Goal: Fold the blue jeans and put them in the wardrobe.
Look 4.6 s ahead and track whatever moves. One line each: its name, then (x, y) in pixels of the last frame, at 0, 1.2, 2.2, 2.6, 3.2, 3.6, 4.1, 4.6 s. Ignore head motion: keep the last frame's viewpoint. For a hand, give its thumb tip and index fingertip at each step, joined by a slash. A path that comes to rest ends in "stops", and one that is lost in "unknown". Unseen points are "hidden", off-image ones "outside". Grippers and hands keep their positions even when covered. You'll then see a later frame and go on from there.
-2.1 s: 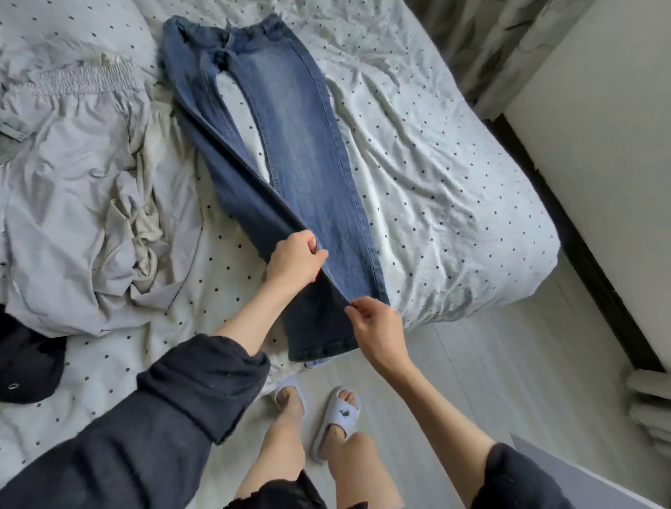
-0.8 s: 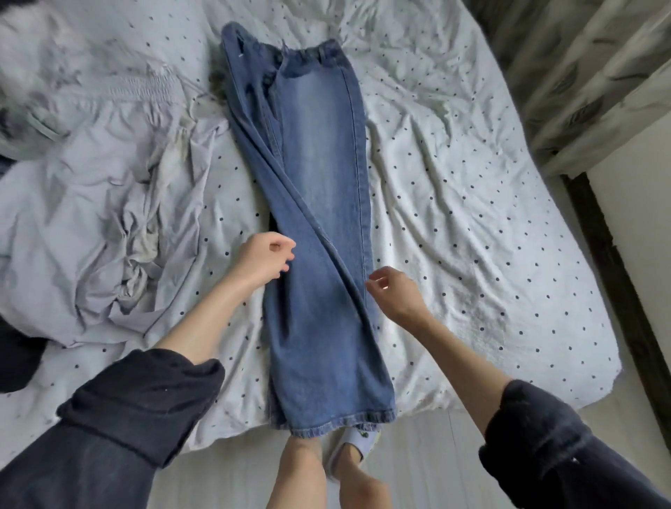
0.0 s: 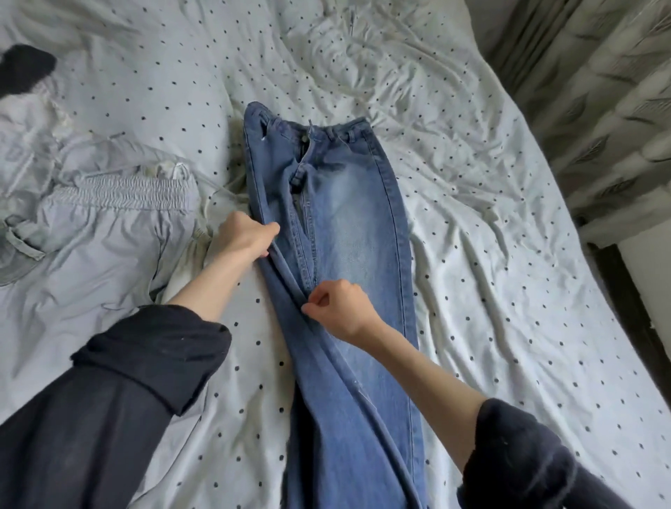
blue jeans: (341, 283) (361, 314) (369, 358) (366, 359) (364, 278) (359, 260) (356, 254) (349, 239)
left hand: (271, 226)/(270, 237) (318, 265)/(316, 290) (306, 473)/(293, 488) (290, 406)/(298, 400) (322, 190)/(315, 179) (307, 201)/(308, 192) (298, 194)/(297, 179) (263, 185)/(288, 190)
right hand: (306, 304)/(309, 305) (401, 351)/(419, 370) (424, 493)/(428, 492) (435, 433)/(436, 415) (404, 205)/(408, 200) (387, 187)/(392, 192) (405, 166)/(406, 184) (374, 170)/(380, 179)

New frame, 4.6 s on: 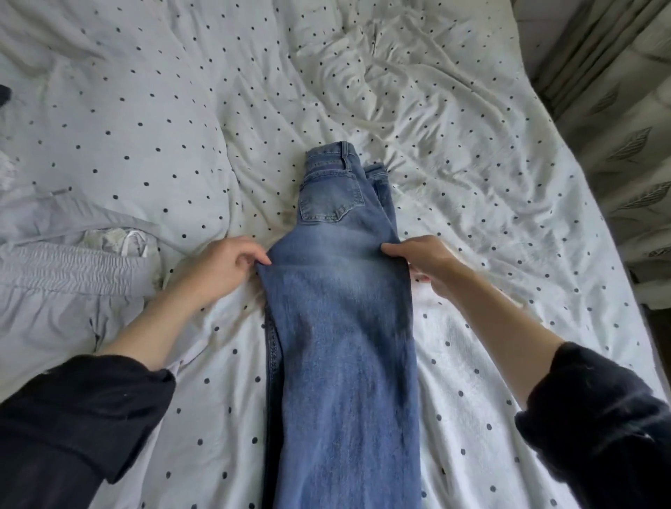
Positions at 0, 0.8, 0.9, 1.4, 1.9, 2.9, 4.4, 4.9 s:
blue jeans: (342, 336) (346, 313) (345, 307) (341, 275) (347, 280) (345, 374) outside outside
left hand: (238, 258)/(269, 268) (320, 218)/(309, 225) (309, 205)/(305, 226) (322, 172)/(316, 175) (320, 171)/(313, 164) (313, 351)/(315, 308) outside outside
right hand: (381, 245)/(388, 257) (392, 223)/(396, 228) (389, 201)/(394, 213) (384, 164)/(391, 164) (398, 170)/(403, 164) (350, 400)/(365, 350) outside outside

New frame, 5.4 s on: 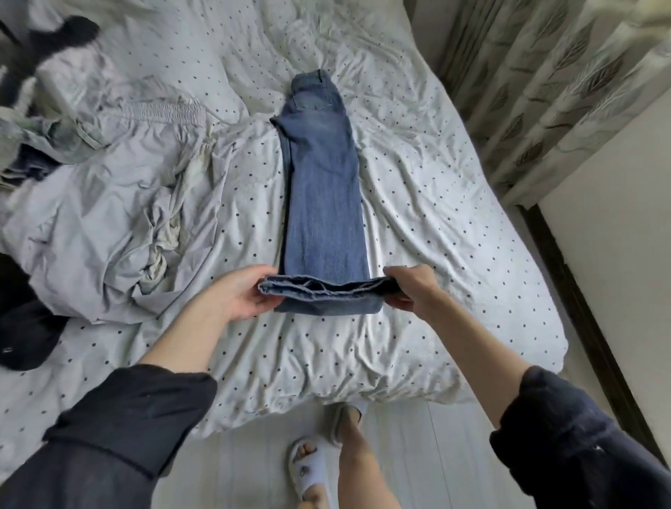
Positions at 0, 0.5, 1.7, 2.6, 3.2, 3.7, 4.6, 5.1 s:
blue jeans: (323, 205) (323, 189) (334, 178) (321, 153) (341, 128) (334, 212) (328, 196) (328, 196)
left hand: (280, 274)/(278, 278) (283, 275)/(278, 275) (304, 275)/(297, 284) (299, 210)/(291, 221) (310, 166)/(303, 171) (299, 287)/(291, 291) (291, 249)/(273, 255) (295, 252)/(287, 263)
right hand: (384, 276)/(387, 282) (367, 275)/(368, 288) (397, 266)/(409, 269) (361, 202)/(362, 223) (391, 184)/(400, 190) (395, 293)/(410, 300) (363, 257)/(368, 267) (360, 260)/(364, 271)

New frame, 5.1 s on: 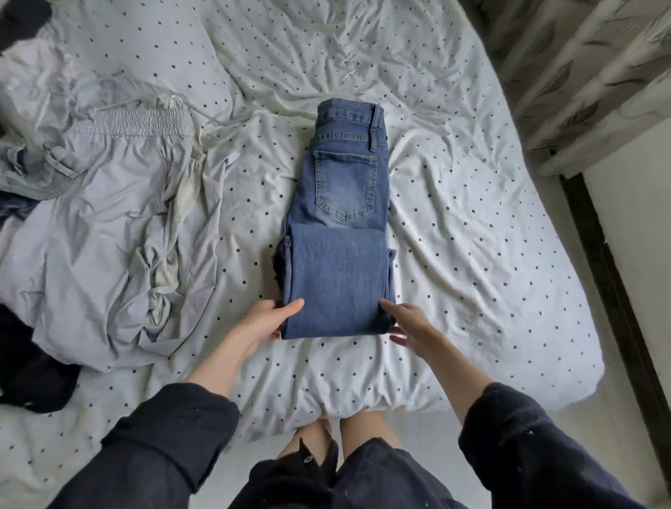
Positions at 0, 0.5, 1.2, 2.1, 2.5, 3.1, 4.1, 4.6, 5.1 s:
blue jeans: (340, 226) (352, 263) (343, 213) (347, 220) (354, 213) (446, 203) hidden hidden hidden
left hand: (304, 300)/(297, 306) (305, 295)/(286, 314) (343, 215)/(332, 189) (302, 253)/(302, 277) (307, 235)/(306, 240) (378, 143)/(374, 136) unknown
right hand: (378, 302)/(382, 316) (410, 308)/(427, 319) (367, 194)/(369, 164) (357, 182)/(358, 166) (387, 178)/(384, 170) (545, 213)/(553, 212) unknown

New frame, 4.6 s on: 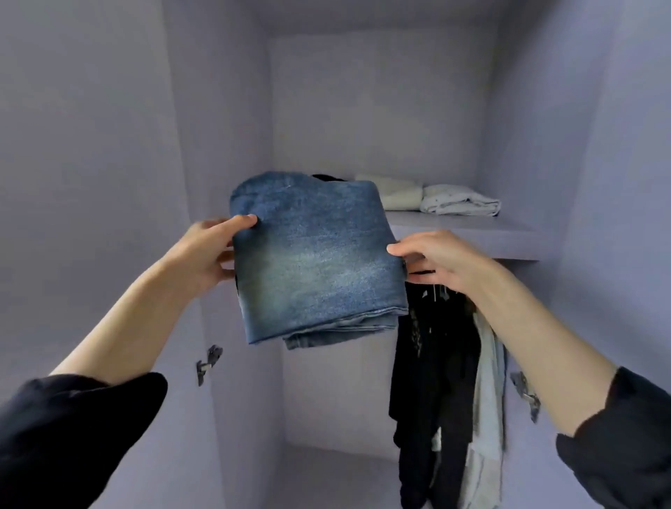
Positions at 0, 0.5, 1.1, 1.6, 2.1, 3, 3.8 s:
blue jeans: (317, 257) (364, 167) (405, 211) (469, 210) (467, 208) (429, 198) hidden
left hand: (257, 217)/(256, 226) (323, 133)/(317, 146) (385, 195)/(380, 195) (446, 194)/(449, 191) (447, 198)/(446, 195) (462, 270)/(477, 255) unknown
right hand: (384, 253)/(388, 251) (410, 151)/(416, 151) (414, 185)/(414, 191) (485, 194)/(490, 201) (490, 195)/(485, 206) (527, 287)/(533, 275) unknown

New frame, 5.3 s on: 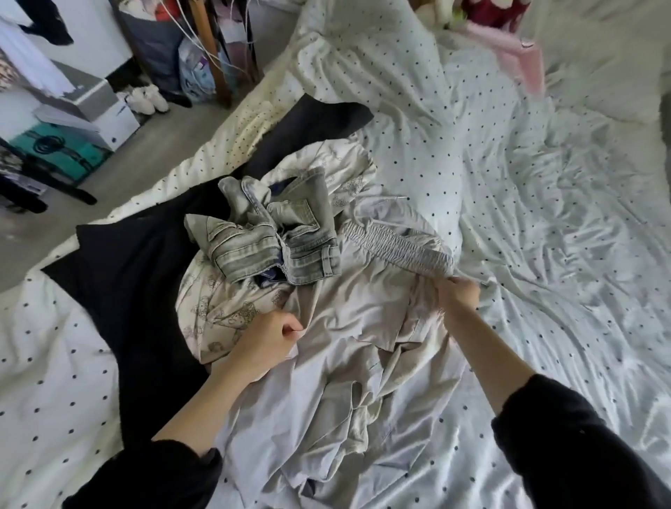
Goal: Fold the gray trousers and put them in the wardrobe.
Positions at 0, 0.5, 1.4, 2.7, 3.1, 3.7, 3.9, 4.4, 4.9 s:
light gray trousers: (351, 362) (415, 420) outside (651, 444) (614, 429) (662, 476) (608, 445) (559, 415) (559, 415)
left hand: (290, 330)/(300, 332) (522, 445)/(468, 342) outside outside outside outside outside outside (453, 460)/(480, 405)
right hand: (440, 281)/(436, 286) (587, 370)/(607, 373) outside outside outside outside outside outside outside/(538, 487)

